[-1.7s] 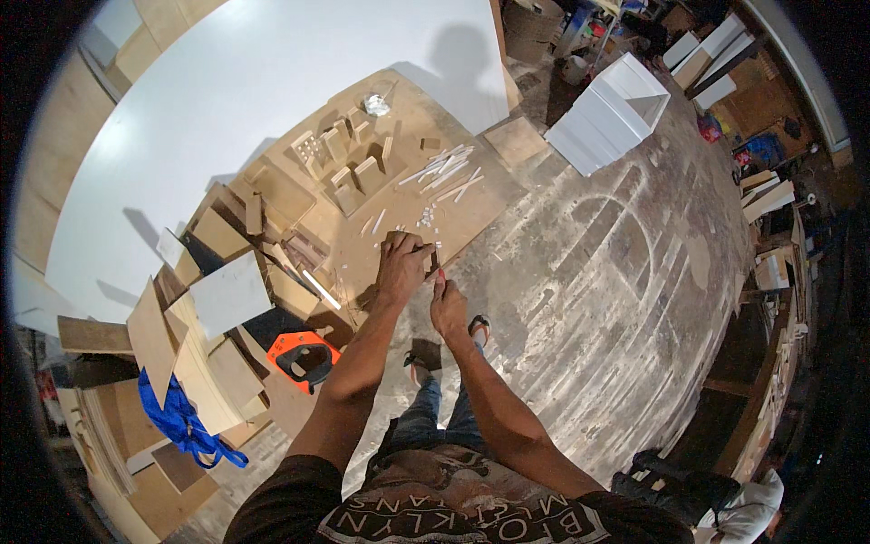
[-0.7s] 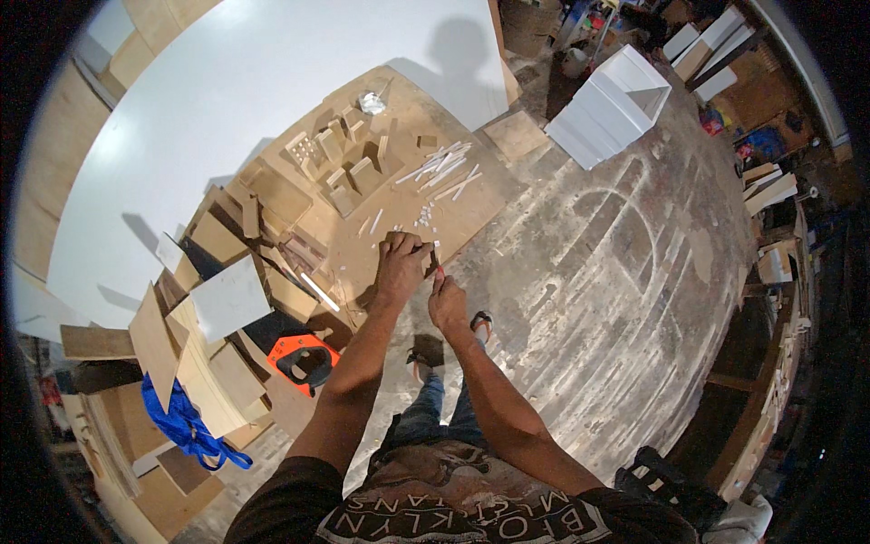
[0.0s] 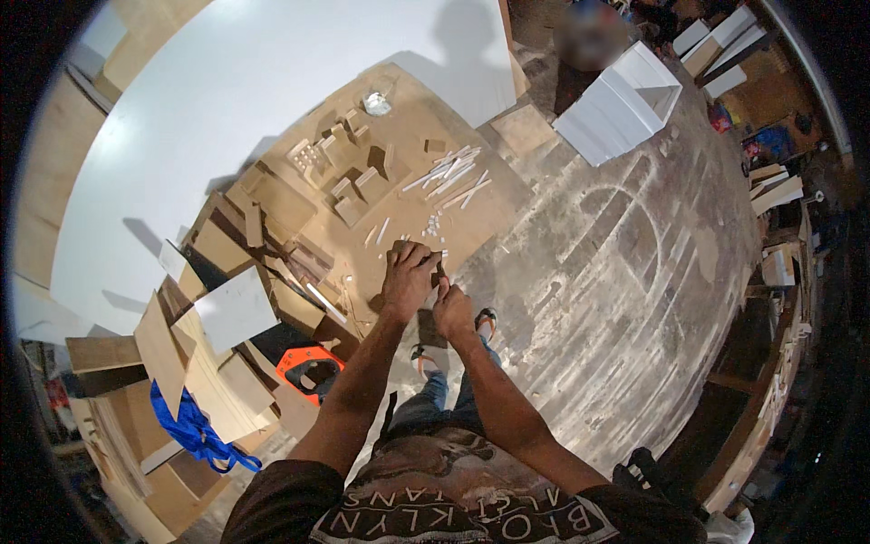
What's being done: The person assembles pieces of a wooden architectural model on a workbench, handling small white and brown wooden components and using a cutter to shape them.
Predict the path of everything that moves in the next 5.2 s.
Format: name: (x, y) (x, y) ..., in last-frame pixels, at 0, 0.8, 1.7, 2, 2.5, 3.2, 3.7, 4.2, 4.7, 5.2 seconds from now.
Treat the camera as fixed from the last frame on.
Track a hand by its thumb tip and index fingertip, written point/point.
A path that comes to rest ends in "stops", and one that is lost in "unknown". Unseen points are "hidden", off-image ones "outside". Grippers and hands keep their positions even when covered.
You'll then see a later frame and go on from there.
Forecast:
red utility knife: (442, 277) (446, 277) (466, 258) (473, 253) (509, 207) (448, 236) (446, 221) (451, 240) (460, 238) (498, 301)
left hand: (437, 277)/(437, 258) (430, 264)/(436, 254) (426, 261)/(427, 252) (429, 260)/(429, 252) (426, 261)/(427, 252) (426, 263)/(428, 251) (426, 261)/(427, 253) stops
right hand: (441, 279)/(445, 293) (447, 276)/(454, 290) (466, 240)/(463, 268) (464, 253)/(469, 270) (486, 217)/(489, 218) (441, 239)/(451, 245) (447, 227)/(454, 224) (447, 246)/(446, 238) (453, 249)/(449, 237) (488, 307)/(488, 298)

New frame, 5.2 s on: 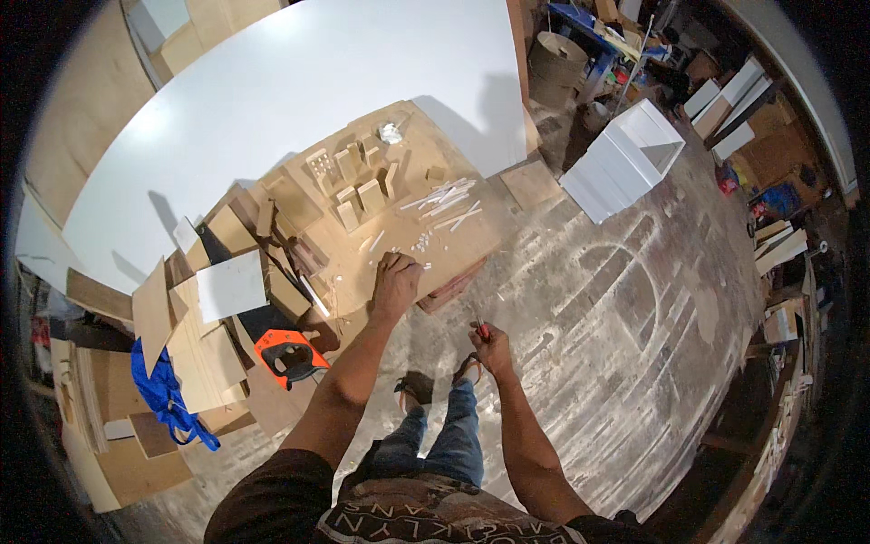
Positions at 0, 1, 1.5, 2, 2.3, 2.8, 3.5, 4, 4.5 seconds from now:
red utility knife: (483, 329) (438, 290) (436, 289) (436, 289) (434, 288) (435, 286) (443, 260) (437, 246) (434, 264)
right hand: (471, 333)/(474, 325) (434, 290)/(442, 300) (434, 291)/(442, 302) (433, 292)/(441, 299) (433, 296)/(440, 300) (431, 295)/(440, 298) (441, 263)/(447, 264) (431, 248)/(438, 253) (436, 270)/(432, 252)

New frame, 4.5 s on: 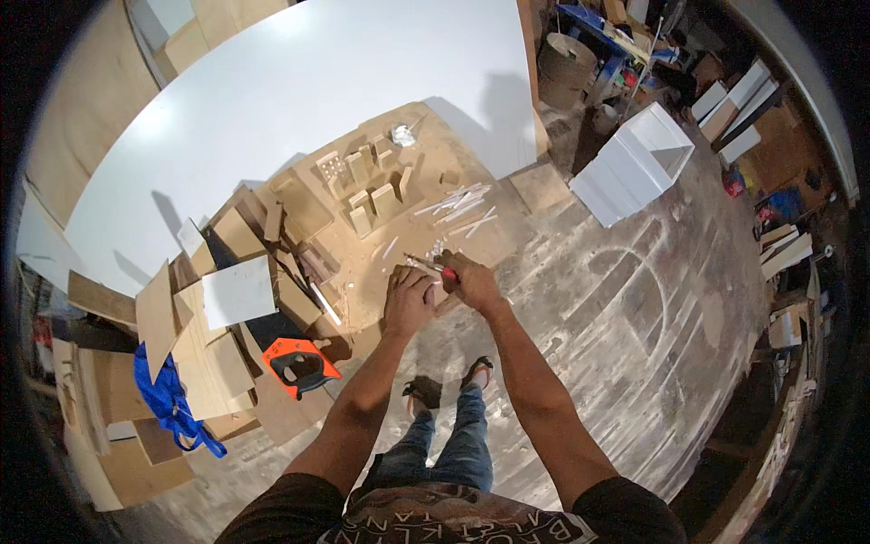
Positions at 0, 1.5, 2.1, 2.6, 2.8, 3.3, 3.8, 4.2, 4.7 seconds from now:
red utility knife: (444, 272) (460, 301) (450, 296) (448, 295) (447, 294) (447, 289) (453, 297) (459, 276) (463, 270)
right hand: (447, 278)/(443, 259) (459, 303)/(462, 314) (449, 297)/(451, 309) (447, 296)/(449, 305) (446, 296)/(452, 306) (444, 290)/(454, 301) (450, 301)/(462, 312) (448, 278)/(460, 285) (456, 273)/(462, 272)

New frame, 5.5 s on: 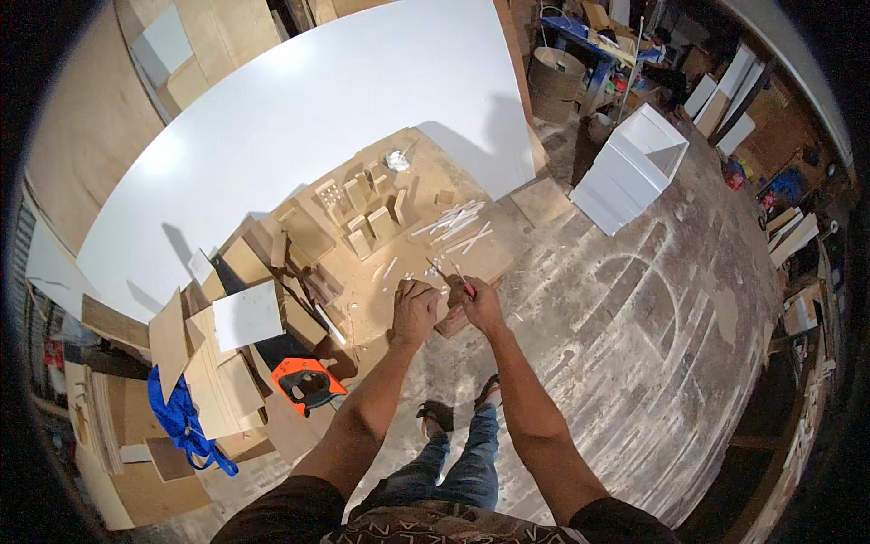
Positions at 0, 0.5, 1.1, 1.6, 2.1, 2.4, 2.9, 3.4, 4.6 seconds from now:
red utility knife: (466, 287) (480, 369) (456, 320) (453, 316) (448, 314) (447, 314) (444, 310) (445, 308) (467, 287)
right hand: (458, 293)/(458, 282) (470, 371)/(471, 364) (456, 326)/(458, 332) (451, 316)/(454, 324) (445, 314)/(451, 322) (443, 313)/(448, 325) (442, 312)/(447, 324) (441, 305)/(448, 321) (459, 289)/(467, 279)

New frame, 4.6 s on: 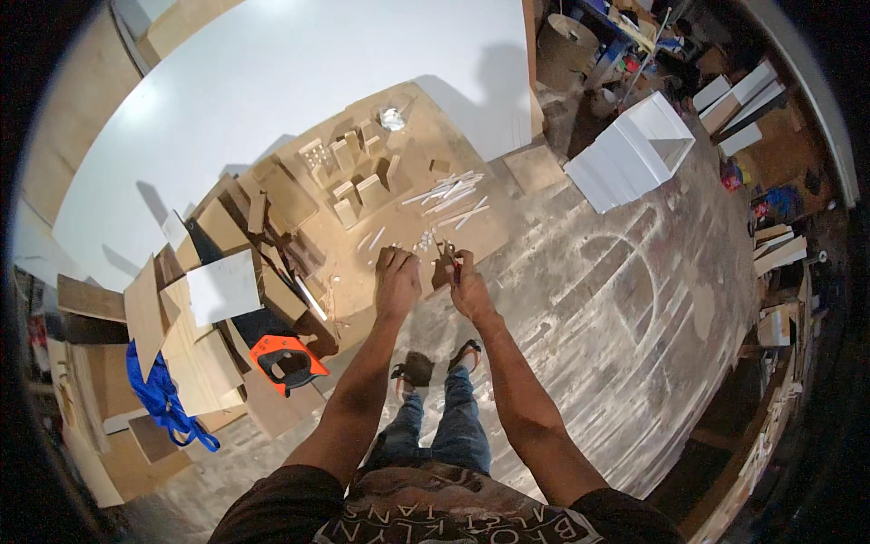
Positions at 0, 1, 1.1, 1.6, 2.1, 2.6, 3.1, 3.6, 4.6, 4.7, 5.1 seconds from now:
red utility knife: (455, 264) (478, 283) (489, 298) (482, 329) (474, 329) (442, 292) (437, 291) stops
left hand: (415, 267)/(415, 263) (414, 271)/(416, 265) (415, 272)/(418, 266) (418, 273)/(420, 269) (418, 271)/(423, 265) (418, 274)/(421, 266) (420, 276)/(421, 265) (422, 276)/(422, 264) (424, 285)/(425, 268) stops
right hand: (447, 265)/(456, 254) (471, 289)/(478, 275) (478, 304)/(484, 292) (472, 337)/(477, 327) (463, 335)/(468, 326) (440, 292)/(443, 304) (433, 289)/(440, 299) (433, 289)/(440, 295) (434, 290)/(441, 302) (434, 290)/(442, 298) (433, 290)/(439, 306)

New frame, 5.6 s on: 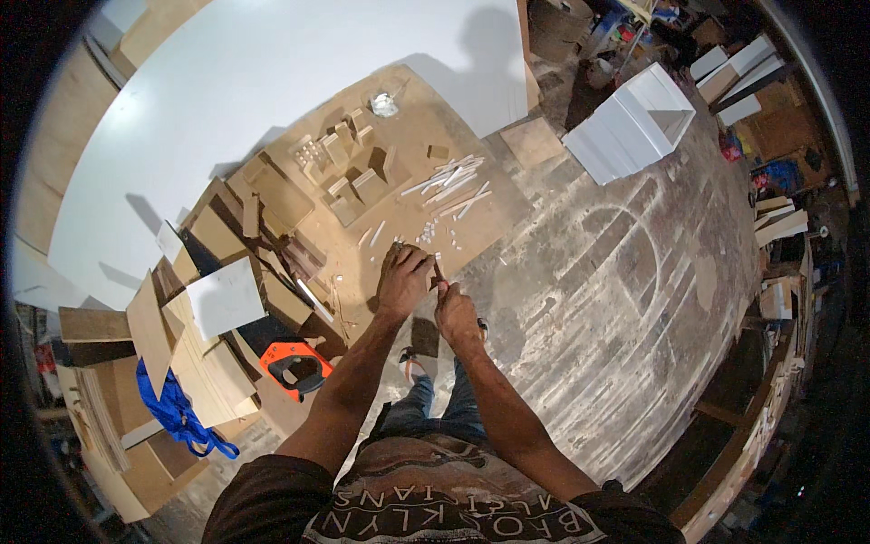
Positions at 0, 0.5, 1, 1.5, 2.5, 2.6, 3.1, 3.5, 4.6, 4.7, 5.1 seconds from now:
red utility knife: (442, 280) (442, 282) (444, 284) (444, 275) (441, 272) (442, 274) (457, 273) (477, 255) (493, 289) (491, 305) (478, 315)
right hand: (441, 285)/(449, 296) (442, 286)/(449, 297) (442, 287)/(452, 295) (443, 280)/(451, 285) (441, 277)/(451, 286) (441, 276)/(450, 284) (453, 278)/(462, 286) (462, 254)/(465, 268) (480, 291)/(485, 298) (479, 307)/(483, 313) (468, 317)/(474, 321)

